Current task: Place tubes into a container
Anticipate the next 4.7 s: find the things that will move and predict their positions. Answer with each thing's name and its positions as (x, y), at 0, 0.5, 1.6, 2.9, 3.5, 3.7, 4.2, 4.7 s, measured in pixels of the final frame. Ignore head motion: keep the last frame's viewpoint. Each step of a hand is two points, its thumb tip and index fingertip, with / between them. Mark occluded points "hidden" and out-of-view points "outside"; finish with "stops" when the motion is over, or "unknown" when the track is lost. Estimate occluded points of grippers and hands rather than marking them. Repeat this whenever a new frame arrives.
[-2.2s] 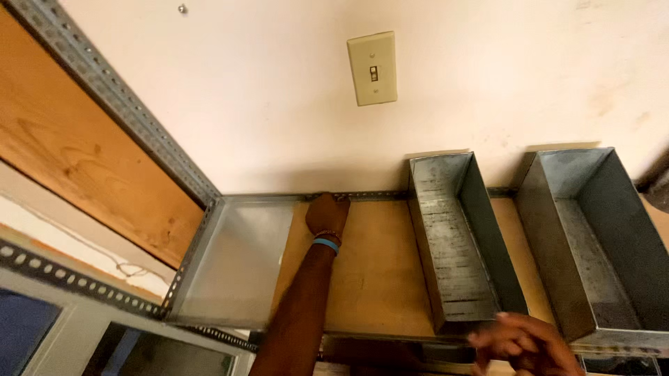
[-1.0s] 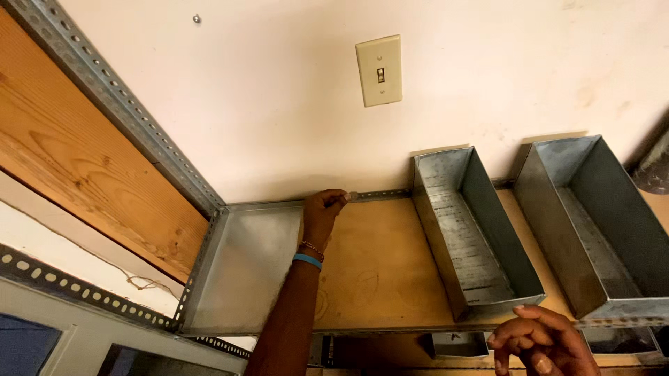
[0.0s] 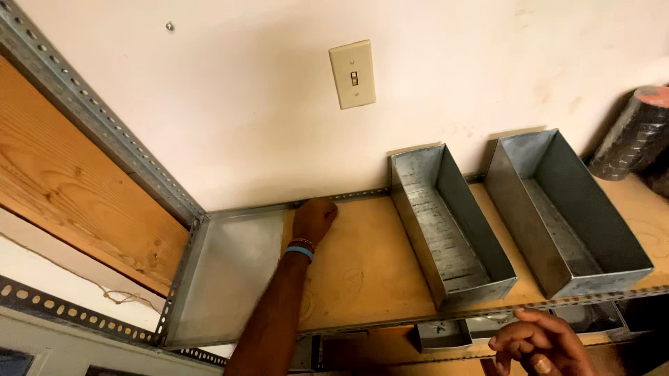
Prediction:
left hand: (331, 213)/(324, 221) (339, 208)/(335, 200) (320, 225)/(317, 223) (313, 203)/(320, 202) (330, 218)/(321, 207) (353, 254)/(345, 238) (416, 324)/(410, 301) outside
right hand: (541, 359)/(521, 314) (536, 354)/(518, 312) (505, 339)/(485, 304) (526, 347)/(507, 311) (517, 356)/(502, 317) (526, 356)/(516, 315) outside outside

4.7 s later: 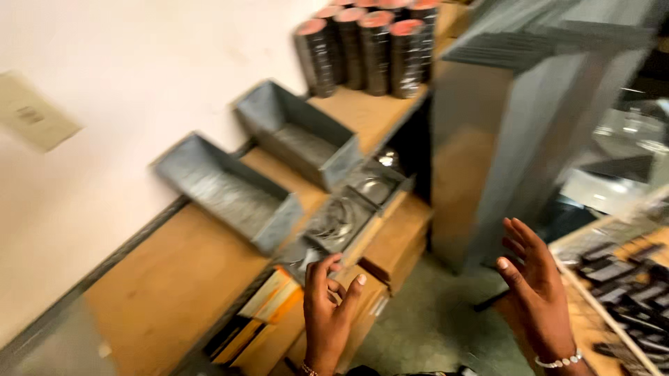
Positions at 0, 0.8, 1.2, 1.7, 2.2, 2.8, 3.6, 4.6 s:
black metal tube: hidden hidden hidden (598, 270) (479, 262) (321, 133) hidden hidden
left hand: (360, 279)/(343, 259) (511, 277)/(485, 252) (495, 265)/(473, 242) (516, 266)/(506, 245) (481, 270)/(489, 243) (323, 130)/(306, 114) (321, 140)/(316, 136) (485, 227)/(482, 219)
right hand: (501, 263)/(514, 225) (612, 304)/(640, 285) (578, 300)/(607, 278) (639, 272)/(592, 255) (495, 269)/(463, 257) (473, 236)/(453, 235) (644, 238)/(642, 238) (562, 277)/(598, 256)

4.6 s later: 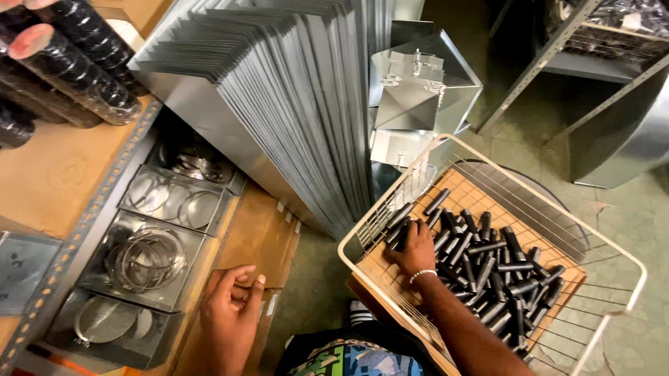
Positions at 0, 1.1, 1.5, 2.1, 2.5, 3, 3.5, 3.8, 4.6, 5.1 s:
black metal tube: (402, 236) outside outside outside (3, 252) stops
black metal tube: hidden hidden hidden hidden hidden hidden (394, 235) (401, 235) (231, 295) (29, 337)
left hand: (259, 280)/(255, 270) outside (24, 220)/(28, 222) (37, 230)/(47, 228) (85, 216)/(24, 194) (286, 264)/(256, 218) (306, 269)/(280, 226) (296, 276)/(268, 239) (228, 309)/(210, 289) (80, 322)/(41, 313)
right hand: (388, 253)/(410, 224) (273, 307)/(259, 239) (278, 277)/(264, 216) (297, 243)/(291, 202) (346, 237)/(358, 199) (416, 251)/(435, 234) (379, 247)/(404, 217) (381, 249)/(412, 215) (280, 275)/(264, 265) (244, 271)/(235, 259)

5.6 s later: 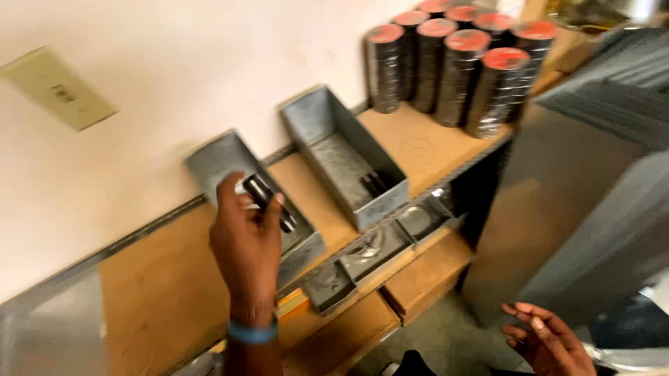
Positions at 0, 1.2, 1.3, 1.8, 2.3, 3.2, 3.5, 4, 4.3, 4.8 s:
black metal tube: (270, 204) hidden hidden hidden hidden (300, 224) stops
black metal tube: hidden hidden hidden outside outside (367, 267) (291, 235) hidden hidden hidden
left hand: (278, 198)/(245, 175) (349, 218)/(338, 184) (406, 232)/(396, 199) (593, 357)/(596, 325) (566, 359)/(558, 328) (370, 255)/(367, 240) (276, 206)/(268, 211) (277, 229)/(273, 231) (277, 211)/(263, 195) outside/(510, 339)
right hand: (536, 325)/(519, 308) outside outside outside outside outside/(511, 302) (494, 341)/(513, 280) outside outside outside

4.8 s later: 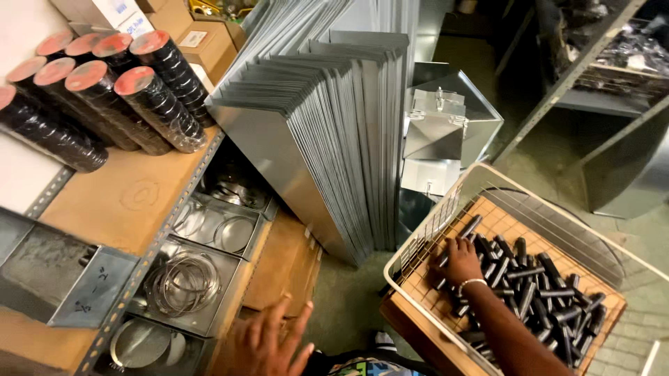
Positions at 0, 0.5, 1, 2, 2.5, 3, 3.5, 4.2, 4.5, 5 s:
black metal tube: (443, 259) (449, 246) (255, 300) outside outside stops
black metal tube: hidden hidden hidden hidden hidden hidden (447, 267) (450, 235) (319, 227) outside
left hand: (314, 344)/(306, 305) (308, 341)/(283, 311) outside outside outside (240, 330)/(197, 305) (352, 292)/(322, 266) (273, 307)/(240, 286) (178, 355)/(152, 339) outside
right hand: (431, 269)/(446, 238) (438, 260)/(453, 229) (274, 341)/(232, 266) outside outside (435, 242)/(424, 223) (437, 277)/(450, 253) (438, 248)/(455, 230) (333, 258)/(332, 214) outside

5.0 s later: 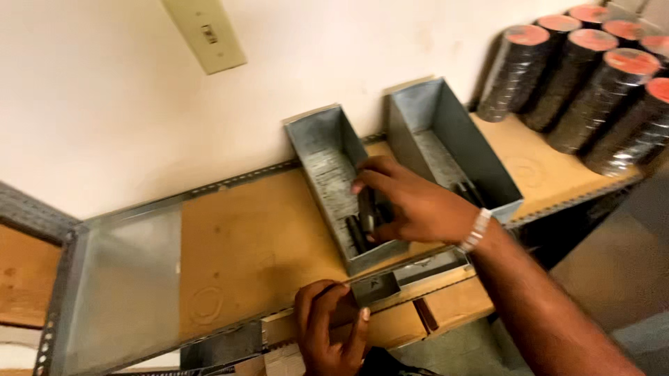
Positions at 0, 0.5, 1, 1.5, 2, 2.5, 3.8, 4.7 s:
black metal tube: (367, 212) (343, 229) (347, 232) (347, 232) (347, 232) (347, 232) (347, 232) hidden
black metal tube: hidden hidden hidden hidden outside outside (441, 188) hidden
left hand: (363, 310)/(348, 291) (334, 306)/(320, 290) (431, 316)/(417, 289) outside outside outside (413, 305)/(405, 279) outside
right hand: (372, 243)/(353, 192) (354, 239)/(332, 215) (469, 269)/(443, 247) outside outside outside (452, 197)/(445, 195) outside

